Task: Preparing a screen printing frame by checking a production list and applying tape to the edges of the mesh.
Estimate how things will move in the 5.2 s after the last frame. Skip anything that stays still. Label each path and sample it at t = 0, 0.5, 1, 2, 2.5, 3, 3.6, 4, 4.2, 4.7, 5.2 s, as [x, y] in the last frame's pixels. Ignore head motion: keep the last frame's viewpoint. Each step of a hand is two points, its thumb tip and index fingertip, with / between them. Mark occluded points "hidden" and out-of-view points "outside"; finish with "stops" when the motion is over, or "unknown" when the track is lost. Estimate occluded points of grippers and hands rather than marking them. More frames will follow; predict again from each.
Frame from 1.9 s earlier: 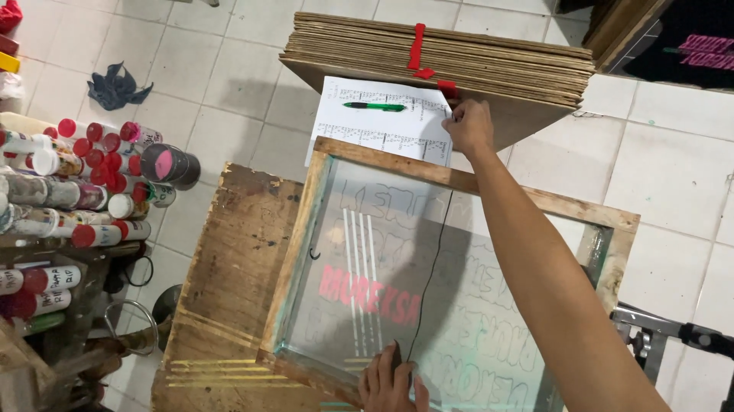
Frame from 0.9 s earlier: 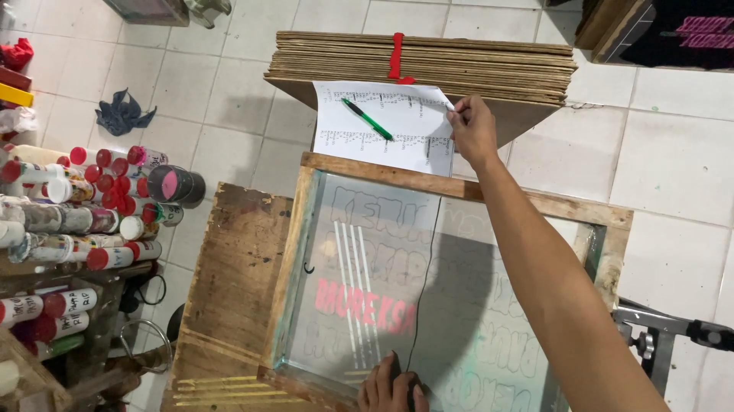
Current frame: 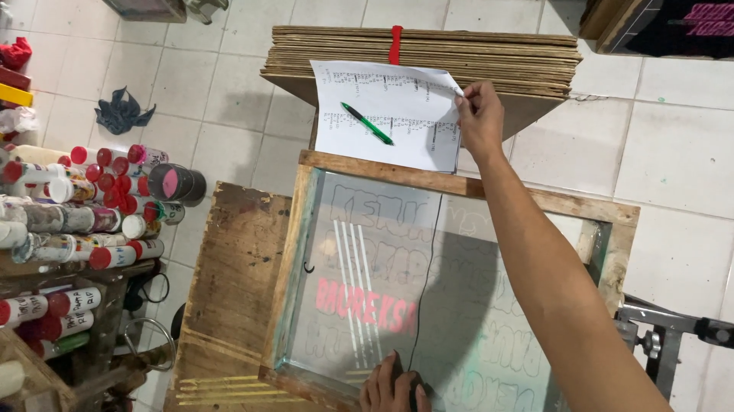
white paper production list: [388, 116] [388, 115] [388, 116] [386, 127] [391, 144] stops
metal clamp screw: hidden hidden hidden hidden hidden [648, 339] [644, 334] [640, 326] [653, 345] stops
left hand: [420, 384]/[417, 375] [422, 384]/[417, 375] [423, 385]/[416, 374] [422, 385]/[416, 376] [422, 388]/[417, 376] [429, 394]/[420, 379] [431, 386]/[416, 367] [429, 393]/[415, 374] [432, 399]/[415, 380] [445, 410]/[426, 389] [439, 403]/[426, 383]
right hand: [460, 97]/[464, 99] [461, 96]/[466, 99] [461, 96]/[466, 98] [459, 120]/[462, 118] [523, 146]/[529, 135] [656, 337]/[642, 322] [653, 310]/[649, 350] [647, 308]/[643, 331] [666, 395]/[672, 372] outside outside

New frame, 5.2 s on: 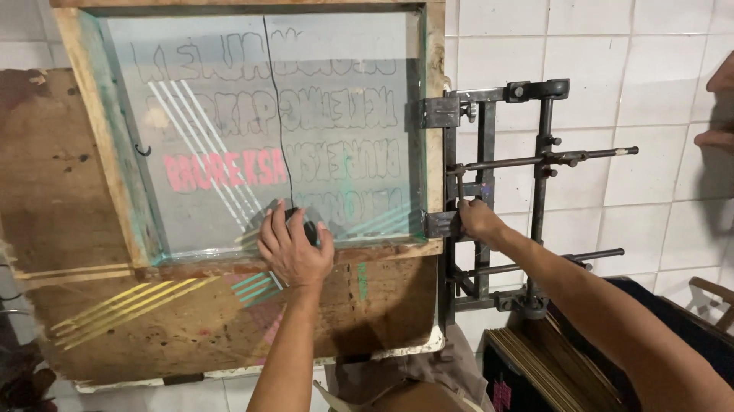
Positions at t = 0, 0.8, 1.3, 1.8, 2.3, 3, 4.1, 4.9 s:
left hand: [318, 223]/[301, 211] [441, 228]/[412, 175] [444, 231]/[419, 180] [348, 236]/[310, 208] [323, 220]/[295, 197] [282, 239]/[244, 221] [242, 238]/[223, 226] [250, 242]/[222, 227]
right hand: [454, 212]/[459, 223] [464, 206]/[460, 220] [459, 201]/[455, 219] [464, 209]/[457, 216] [464, 205]/[460, 224] [490, 117]/[484, 107] [469, 93]/[464, 118] [404, 77]/[415, 26]

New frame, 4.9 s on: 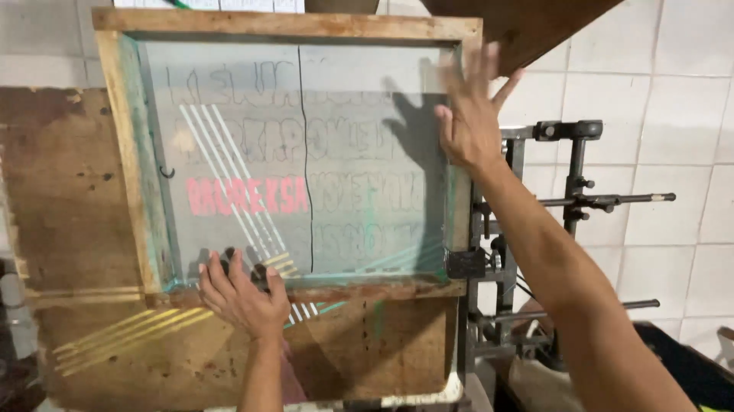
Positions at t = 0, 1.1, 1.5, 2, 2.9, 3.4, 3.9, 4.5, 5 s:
green pen: [178, 3] [178, 3] [178, 3] [178, 3] [178, 3] [178, 3] [178, 3] [178, 3] outside
left hand: [266, 264]/[239, 246] [218, 291]/[172, 262] [216, 299]/[183, 256] [210, 304]/[182, 259] outside outside outside outside outside
right hand: [441, 105]/[458, 55] [478, 360]/[500, 333] [435, 411]/[452, 390] unknown

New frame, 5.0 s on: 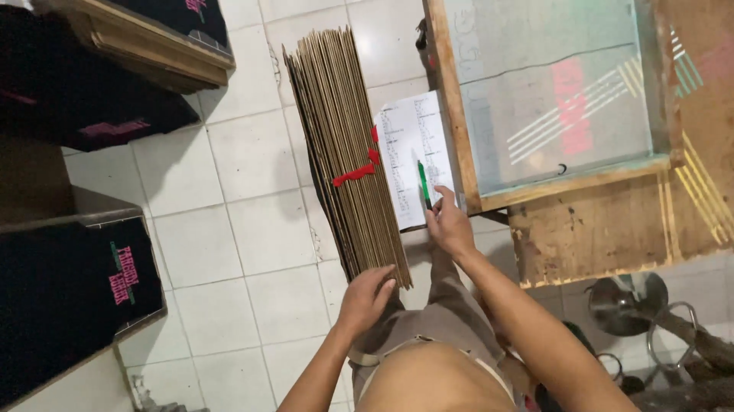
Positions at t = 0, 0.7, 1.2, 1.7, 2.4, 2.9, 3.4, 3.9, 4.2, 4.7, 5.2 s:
green pen: [424, 185] [445, 219] [438, 179] [438, 180] [440, 181] [437, 174] [394, 166] stops
wooden printing table with painted stripes: [631, 160] [631, 160] [631, 160] [631, 160] [631, 160] [631, 160] [631, 160] [631, 160] outside outside outside
left hand: [392, 281]/[394, 268] [400, 246]/[389, 220] [398, 242]/[383, 216] [397, 242]/[383, 217] [396, 245]/[383, 222] [396, 238]/[383, 214] [401, 245]/[384, 218] [485, 266]/[465, 253] [533, 248]/[504, 241] [543, 243]/[524, 238] [545, 210]/[543, 223]
right hand: [430, 215]/[438, 192] [425, 207]/[431, 204] [424, 160]/[426, 158] [424, 156]/[425, 155] [423, 154]/[423, 151] [413, 155]/[414, 153] [438, 262]/[444, 259] [664, 288]/[654, 279] outside/[724, 252] outside outside

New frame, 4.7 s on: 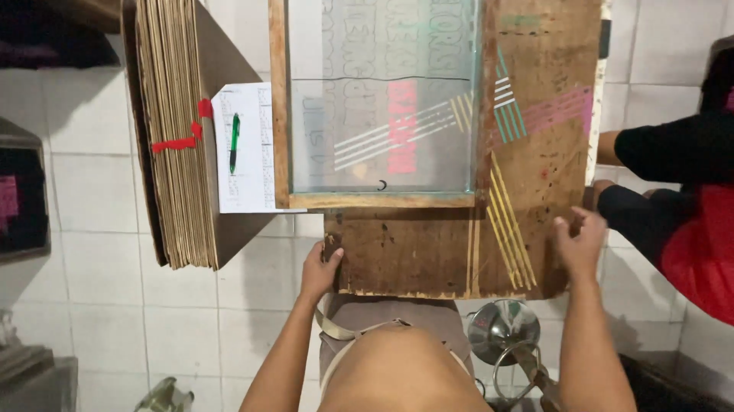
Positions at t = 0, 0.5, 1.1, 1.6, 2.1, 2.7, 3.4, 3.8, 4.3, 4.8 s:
wooden printing table with painted stripes: [459, 143] [470, 147] [471, 143] [468, 148] [472, 146] [470, 158] stops
left hand: [339, 251]/[334, 244] [345, 219]/[350, 232] [343, 220]/[345, 235] [343, 219]/[341, 237] [345, 218]/[343, 237] [344, 220]/[346, 234] [344, 218]/[344, 235] [343, 219]/[347, 233] stops
right hand: [560, 221]/[574, 210] [578, 187]/[573, 191] [577, 182]/[573, 185] [577, 185]/[572, 190] [578, 181]/[574, 190] [578, 183]/[575, 195] [577, 182]/[572, 192] stops

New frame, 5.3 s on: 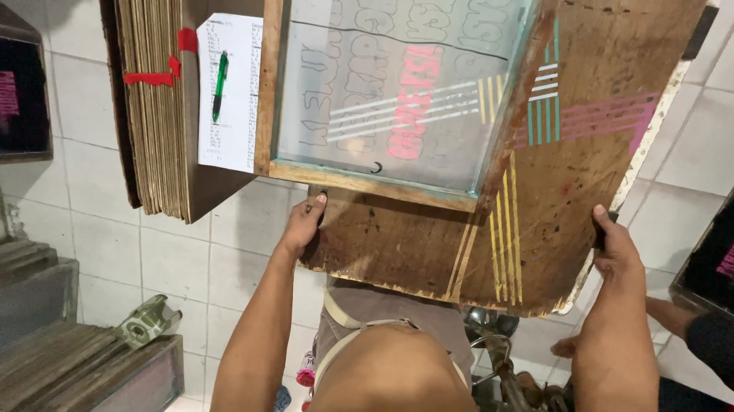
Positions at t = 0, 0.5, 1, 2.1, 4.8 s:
wooden screen printing frame: [390, 87] [390, 87] [390, 87] [409, 21] hidden
wooden printing table with painted stripes: [479, 149] [480, 133] [480, 128] [485, 117] [465, 114]
left hand: [324, 194]/[315, 214] [325, 194]/[320, 214] [324, 193]/[327, 209] [355, 155]/[339, 128] [324, 226]/[300, 220]
right hand: [596, 203]/[585, 211] [599, 203]/[590, 214] [600, 201]/[588, 206] [443, 175]/[467, 149] outside

